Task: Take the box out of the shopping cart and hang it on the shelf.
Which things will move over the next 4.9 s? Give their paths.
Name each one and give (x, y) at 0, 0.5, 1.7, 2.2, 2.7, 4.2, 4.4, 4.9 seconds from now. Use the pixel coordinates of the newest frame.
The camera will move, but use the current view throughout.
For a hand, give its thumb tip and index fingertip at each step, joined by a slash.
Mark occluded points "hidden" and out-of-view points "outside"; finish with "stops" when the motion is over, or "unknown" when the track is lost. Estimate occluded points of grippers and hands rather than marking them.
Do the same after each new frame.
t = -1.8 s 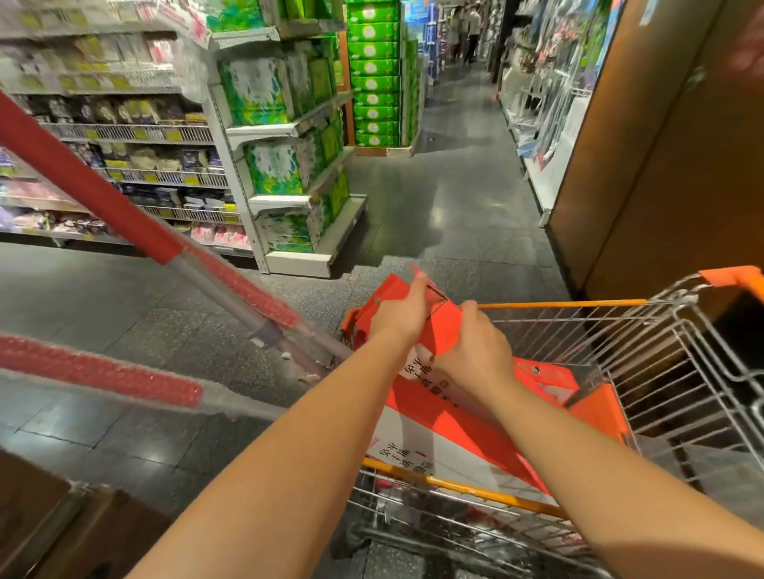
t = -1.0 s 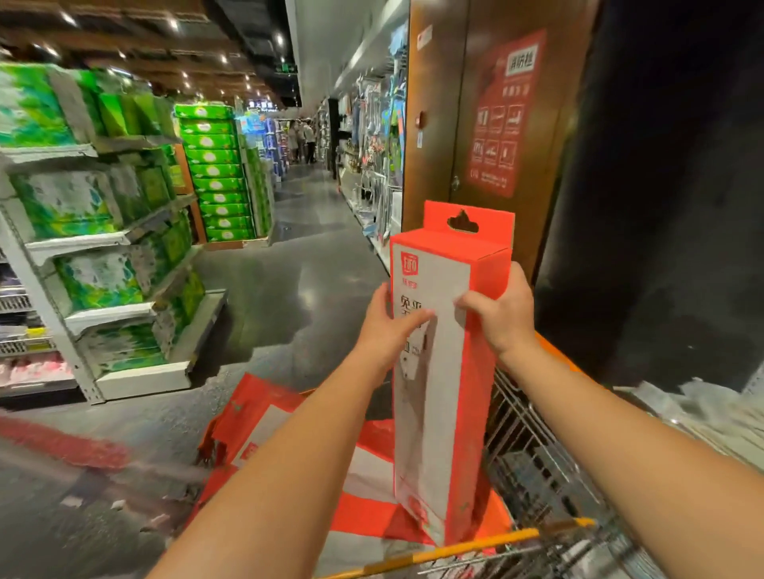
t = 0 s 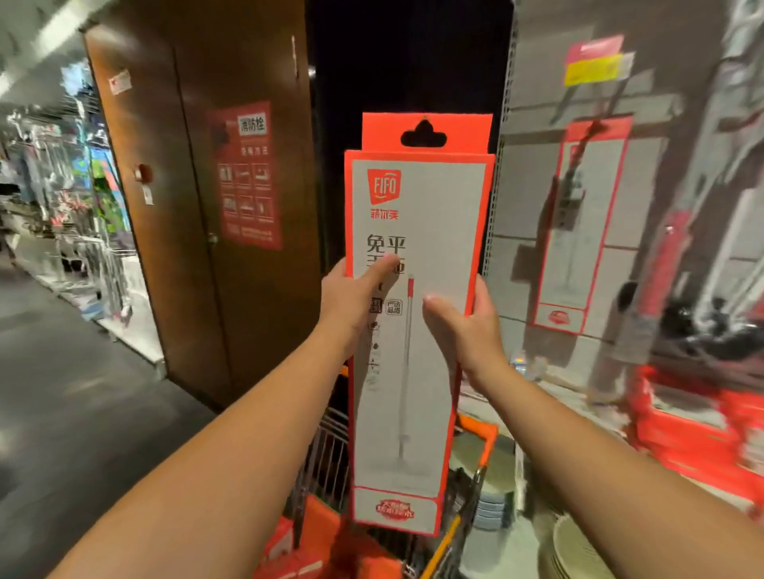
red and white mop box: (408, 334) (529, 365) (594, 301) (564, 251) (570, 236) (574, 231) stops
left hand: (390, 252)/(383, 248) (508, 283)/(507, 274) (578, 233)/(579, 241) (550, 188)/(554, 196) (558, 176)/(561, 182) (561, 193)/(558, 199) (559, 193)/(557, 197) (560, 199)/(560, 203)
right hand: (422, 298)/(444, 271) (563, 307)/(572, 287) (628, 234)/(631, 228) (580, 186)/(597, 186) (588, 179)/(598, 175) (589, 196)/(608, 190) (585, 194)/(604, 192) (595, 195)/(602, 192)

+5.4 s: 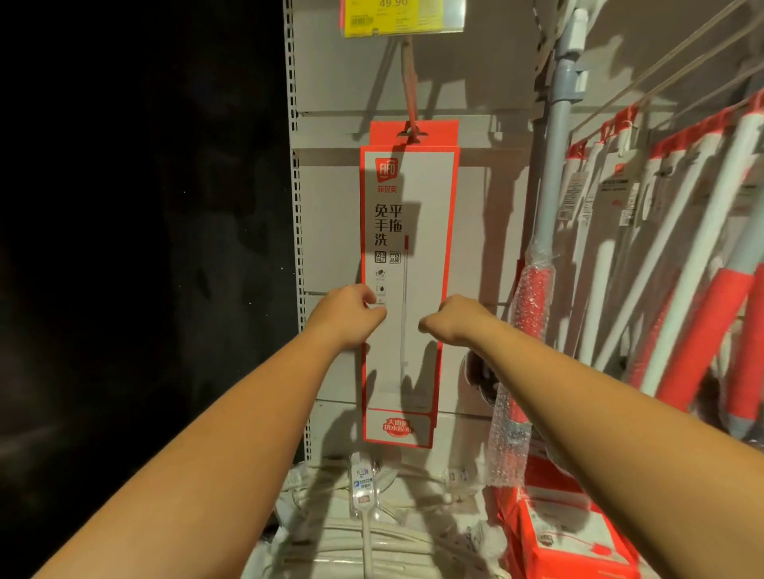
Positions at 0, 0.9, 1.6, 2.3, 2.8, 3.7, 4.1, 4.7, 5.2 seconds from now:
left hand: (383, 305)/(377, 298) (470, 419)/(449, 420) outside unknown
right hand: (425, 324)/(438, 328) (527, 417)/(533, 412) outside unknown

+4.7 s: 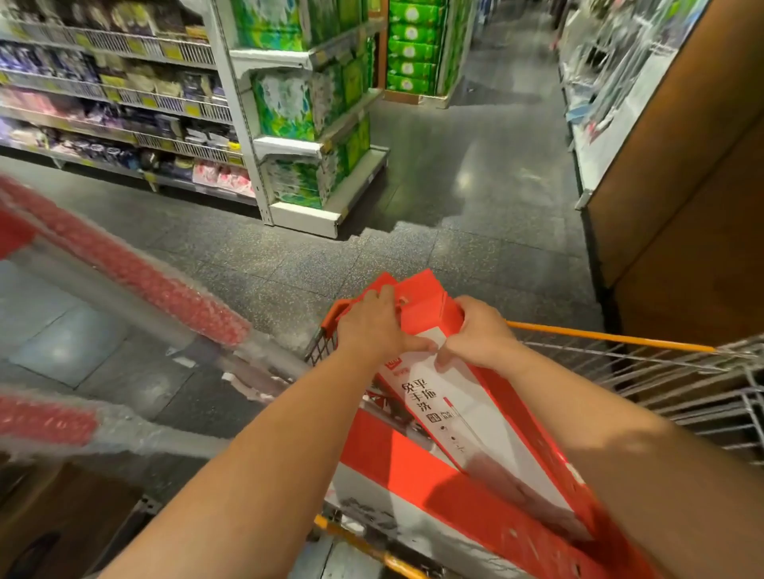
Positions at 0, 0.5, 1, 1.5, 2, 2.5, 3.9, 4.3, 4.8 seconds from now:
red and white mop box: (477, 418) (523, 420) (709, 472) hidden hidden hidden hidden hidden hidden
left hand: (436, 346)/(392, 297) (529, 332)/(460, 298) outside/(745, 322) unknown
right hand: (434, 364)/(442, 321) (521, 371)/(545, 314) outside unknown

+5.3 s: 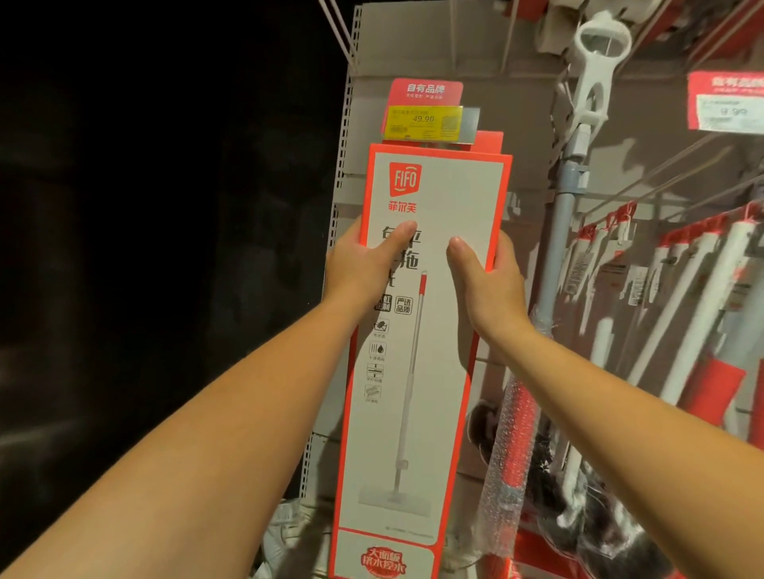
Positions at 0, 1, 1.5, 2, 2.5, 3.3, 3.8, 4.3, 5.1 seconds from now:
red and white mop box: (412, 358) (407, 364) (410, 360) (414, 348) (410, 343) (413, 346) (409, 344) (430, 367) (430, 367)
left hand: (408, 221)/(399, 220) (400, 249)/(394, 248) (406, 250)/(399, 249) (412, 254)/(401, 261) (405, 258)/(401, 261) (409, 259)/(402, 264) (391, 320)/(390, 302) (392, 411)/(381, 417) outside
right hand: (454, 240)/(473, 223) (441, 264)/(457, 250) (442, 262)/(457, 251) (439, 265)/(450, 258) (441, 267)/(452, 262) (443, 269)/(459, 271) (441, 325)/(457, 318) (447, 419)/(464, 426) outside

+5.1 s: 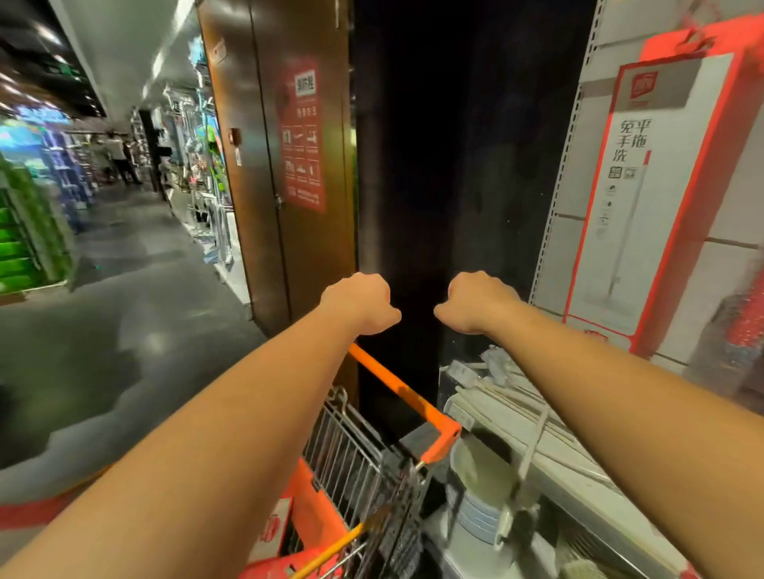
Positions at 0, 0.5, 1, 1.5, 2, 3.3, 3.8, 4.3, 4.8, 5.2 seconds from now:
red and white mop box: hidden (48, 573) (48, 573) (48, 573) outside (33, 480) (43, 456) (160, 397) (327, 345) (472, 484)
left hand: (395, 309)/(385, 313) (201, 388)/(193, 390) (93, 435)/(88, 432) outside outside (52, 455)/outside (103, 403)/(85, 381) (198, 304)/(193, 285) (330, 191)/(308, 173) (426, 228)/(417, 211)
right hand: (442, 306)/(450, 306) (238, 381)/(259, 378) (148, 418)/(169, 412) (56, 499)/(78, 491) outside/(14, 503) (56, 467)/(50, 429) (131, 382)/(138, 342) (205, 290)/(222, 238) (355, 294)/(404, 257) (504, 315)/(546, 257)

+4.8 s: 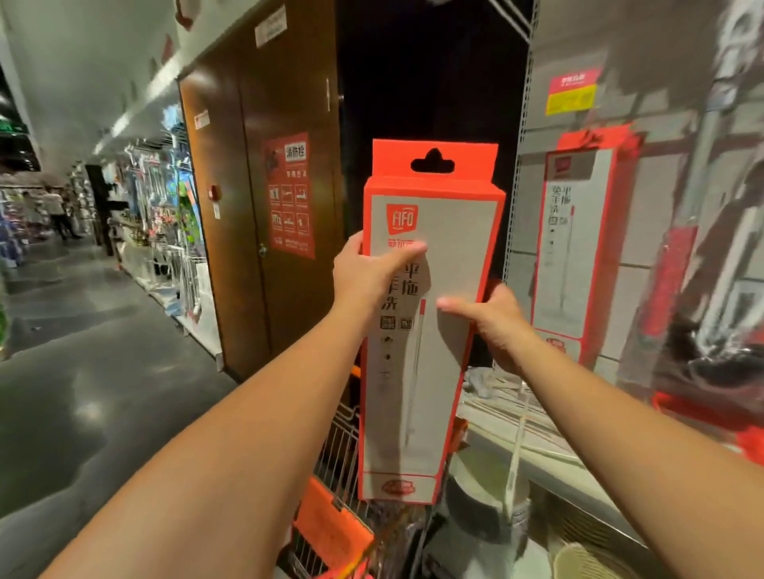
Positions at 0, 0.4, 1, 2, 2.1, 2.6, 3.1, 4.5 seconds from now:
red and white mop box: (418, 334) (515, 390) (578, 402) (548, 307) (554, 299) (563, 275) (560, 256) (566, 252)
left hand: (425, 242)/(395, 231) (490, 259)/(478, 250) (560, 291)/(552, 298) (535, 226)/(536, 235) (540, 222)/(541, 231) (553, 201)/(552, 211) (549, 182)/(549, 195) (555, 187)/(556, 195)
right hand: (430, 303)/(452, 279) (527, 302)/(541, 272) (612, 302)/(624, 287) (565, 224)/(597, 226) (573, 219)/(600, 220) (585, 198)/(607, 199) (581, 180)/(600, 183) (584, 187)/(602, 186)

